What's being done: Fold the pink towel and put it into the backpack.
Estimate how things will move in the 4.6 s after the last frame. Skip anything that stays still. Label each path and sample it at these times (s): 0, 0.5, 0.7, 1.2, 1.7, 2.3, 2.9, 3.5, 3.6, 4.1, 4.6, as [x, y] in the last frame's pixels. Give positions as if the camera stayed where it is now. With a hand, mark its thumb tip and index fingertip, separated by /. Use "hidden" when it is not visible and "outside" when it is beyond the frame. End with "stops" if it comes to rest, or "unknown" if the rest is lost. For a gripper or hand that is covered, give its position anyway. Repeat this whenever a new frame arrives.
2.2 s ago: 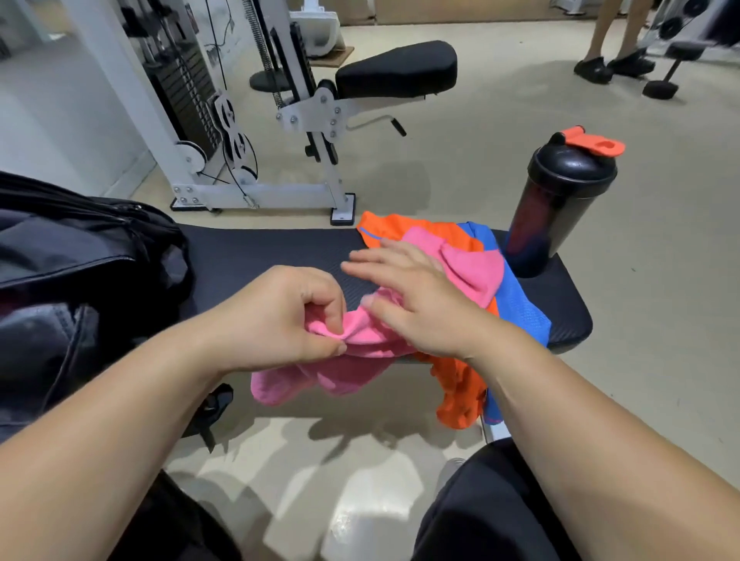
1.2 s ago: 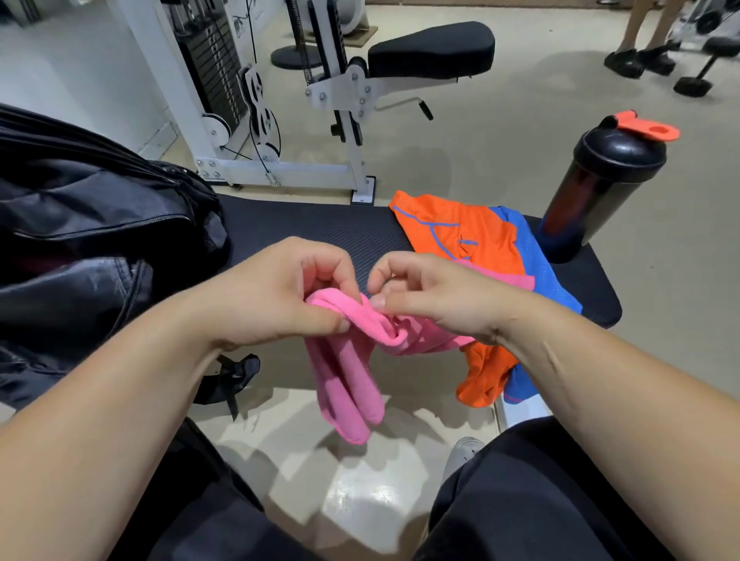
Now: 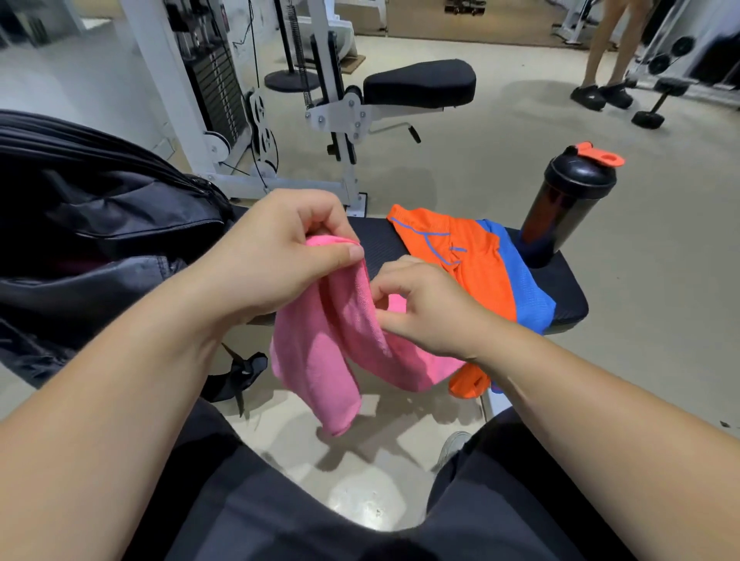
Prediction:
pink towel: [349, 330] [339, 336] [355, 308] [399, 307] [404, 270] [393, 286] [395, 272] [418, 261] [418, 258] [430, 255] [438, 263]
left hand: [358, 251]/[351, 253] [292, 242]/[286, 250] [288, 247]/[280, 257] [327, 219]/[318, 226] [349, 184]/[343, 189] [359, 211]/[353, 202] [269, 275]/[270, 276] [303, 256]/[297, 261] [332, 267]/[331, 255] [350, 305]/[335, 296] [331, 311]/[327, 311]
right hand: [367, 314]/[369, 315] [442, 326]/[464, 319] [483, 315]/[497, 311] [525, 236]/[529, 239] [526, 194]/[520, 194] [443, 235]/[460, 215] [403, 257]/[416, 228] [342, 266]/[348, 229] [343, 254]/[331, 219] [350, 266]/[369, 274] [377, 251]/[375, 246]

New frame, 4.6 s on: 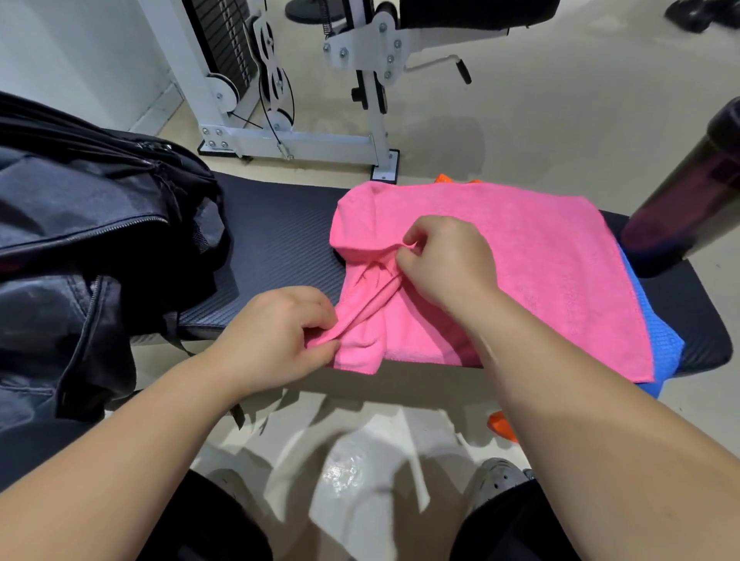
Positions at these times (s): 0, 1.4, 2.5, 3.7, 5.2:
pink towel: [503, 275] [391, 267] [481, 282] [424, 259] [402, 251]
left hand: [337, 345]/[333, 340] [271, 250]/[293, 232] [445, 285]/[441, 275] [274, 308]/[298, 295] [460, 339]/[453, 330]
right hand: [408, 249]/[406, 240] [323, 114]/[322, 123] [486, 219]/[494, 179] [296, 204]/[311, 190] [476, 168]/[474, 151]

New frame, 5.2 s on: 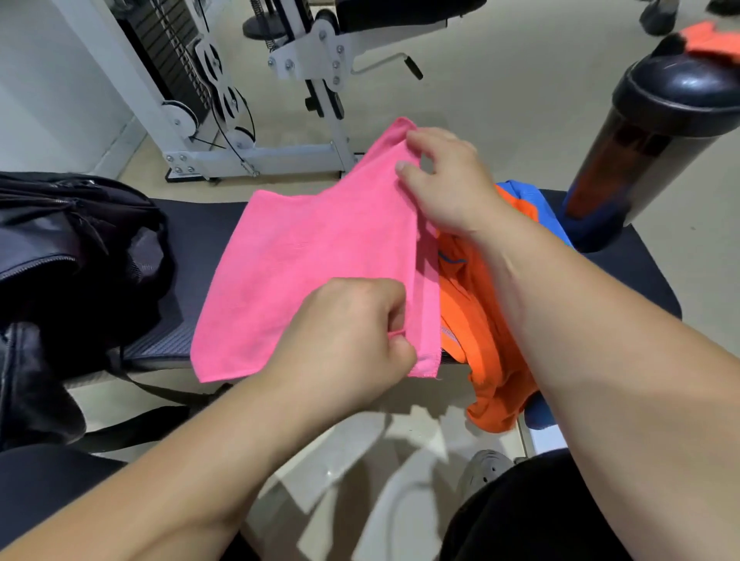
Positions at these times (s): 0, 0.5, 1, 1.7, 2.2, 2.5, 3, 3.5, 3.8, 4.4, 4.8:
pink towel: [330, 257] [328, 265] [320, 289] [336, 319] [334, 316] [326, 310] [332, 286] [326, 242] [319, 281] [311, 287] [323, 283]
left hand: [385, 340]/[379, 332] [404, 312]/[388, 313] [360, 386]/[308, 288] [273, 279]/[268, 264] [243, 262]/[252, 244] [232, 256]/[230, 253] [211, 195]/[219, 174] [195, 157]/[213, 139] [200, 301]/[209, 292] [237, 294]/[233, 283] [257, 308]/[250, 268]
right hand: [398, 164]/[401, 146] [387, 220]/[402, 176] [319, 339]/[332, 254] [396, 245]/[399, 236] [418, 238]/[415, 233] [425, 231]/[414, 227] [433, 185]/[424, 165] [439, 159]/[423, 149] [444, 274]/[435, 268] [335, 254]/[372, 256] [305, 294]/[323, 243]

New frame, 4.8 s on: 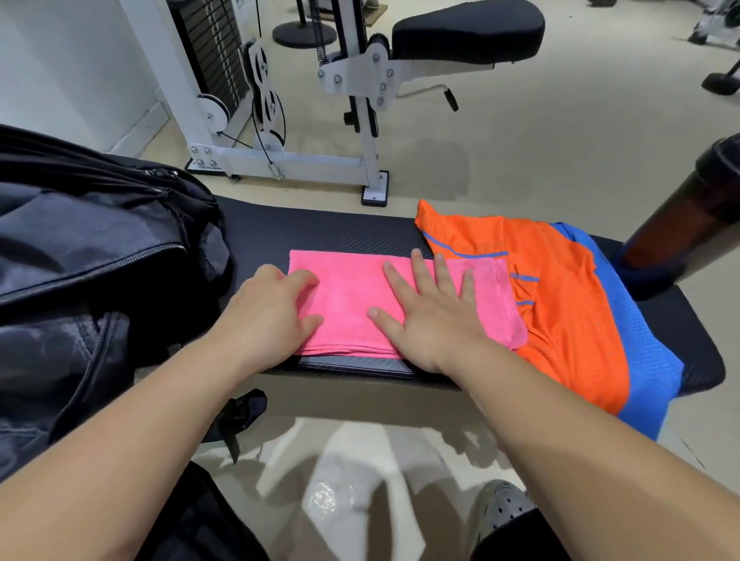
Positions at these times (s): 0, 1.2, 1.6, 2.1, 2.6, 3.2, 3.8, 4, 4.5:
pink towel: [387, 301] [367, 299] [437, 311] [457, 310] [459, 311] [408, 328] [398, 348] [406, 357] [398, 284]
left hand: [321, 319]/[314, 277] [282, 301]/[295, 241] [435, 278]/[464, 224] [432, 286]/[459, 271] [483, 334]/[473, 279] [415, 332]/[378, 266] [383, 336]/[383, 261] [390, 356]/[379, 300] [360, 268]/[357, 255]
right hand: [371, 310]/[387, 262] [345, 314]/[367, 260] [462, 285]/[476, 243] [469, 306]/[461, 285] [495, 296]/[487, 285] [427, 359]/[429, 339] [411, 339]/[406, 246] [419, 350]/[402, 272] [421, 299]/[418, 250]

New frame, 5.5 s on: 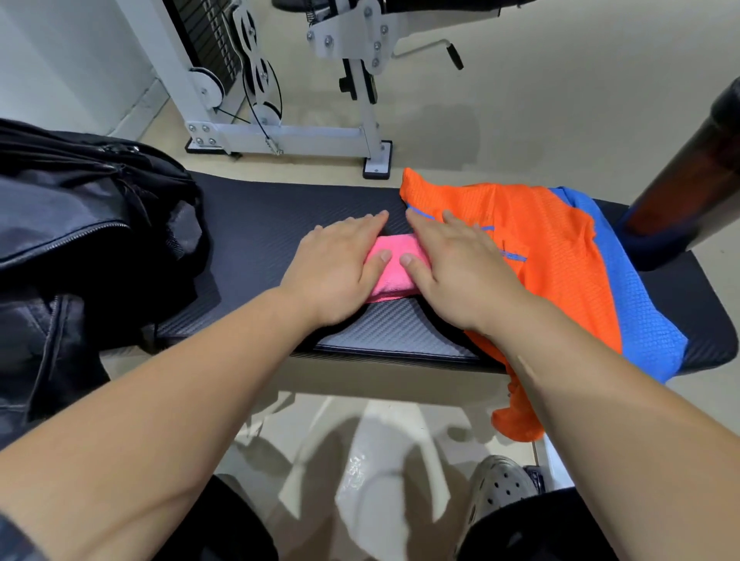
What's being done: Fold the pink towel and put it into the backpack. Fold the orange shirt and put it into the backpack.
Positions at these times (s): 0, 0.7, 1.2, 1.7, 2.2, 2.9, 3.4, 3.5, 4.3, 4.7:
pink towel: [391, 268] [369, 333] [200, 316] [108, 335] outside outside [33, 261] [41, 261] outside [12, 265]
black backpack: [87, 260] [87, 260] [87, 260] outside outside [26, 192] [61, 192] [66, 192] [105, 189] [116, 196]
left hand: [386, 251]/[381, 217] [372, 345]/[391, 303] [154, 333]/[155, 266] outside outside outside outside outside outside outside/[6, 274]
right hand: [405, 255]/[411, 218] [400, 302]/[408, 250] [116, 220]/[121, 169] outside outside outside outside outside outside outside

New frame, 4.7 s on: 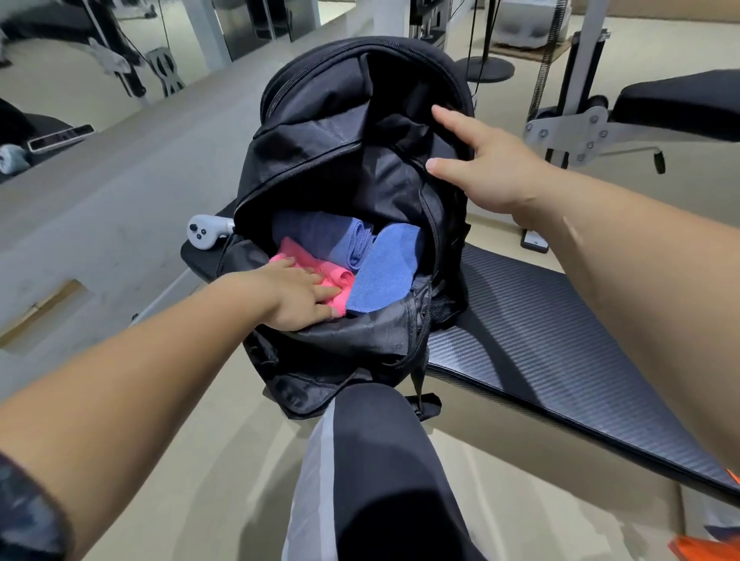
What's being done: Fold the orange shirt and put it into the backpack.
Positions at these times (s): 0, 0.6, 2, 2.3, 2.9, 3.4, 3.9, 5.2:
pink towel: [318, 273] [294, 274] [294, 274] [294, 274] [294, 274] [294, 274] hidden hidden
black backpack: [349, 226] [292, 253] stops
orange shirt: [705, 548] [705, 548] [720, 413] [698, 412] [640, 394] [635, 385] [613, 384] [582, 383]
left hand: [337, 307]/[341, 286] [543, 299]/[542, 277] [703, 386]/[697, 381] [641, 331]/[648, 339] [518, 303]/[505, 291] [643, 418]/[614, 359] [657, 411]/[619, 359] [693, 411]/[663, 347]
right hand: [432, 159]/[434, 105] [520, 227]/[494, 205] outside [727, 421]/[735, 383] [682, 431]/[693, 382] [697, 432]/[716, 419] outside outside

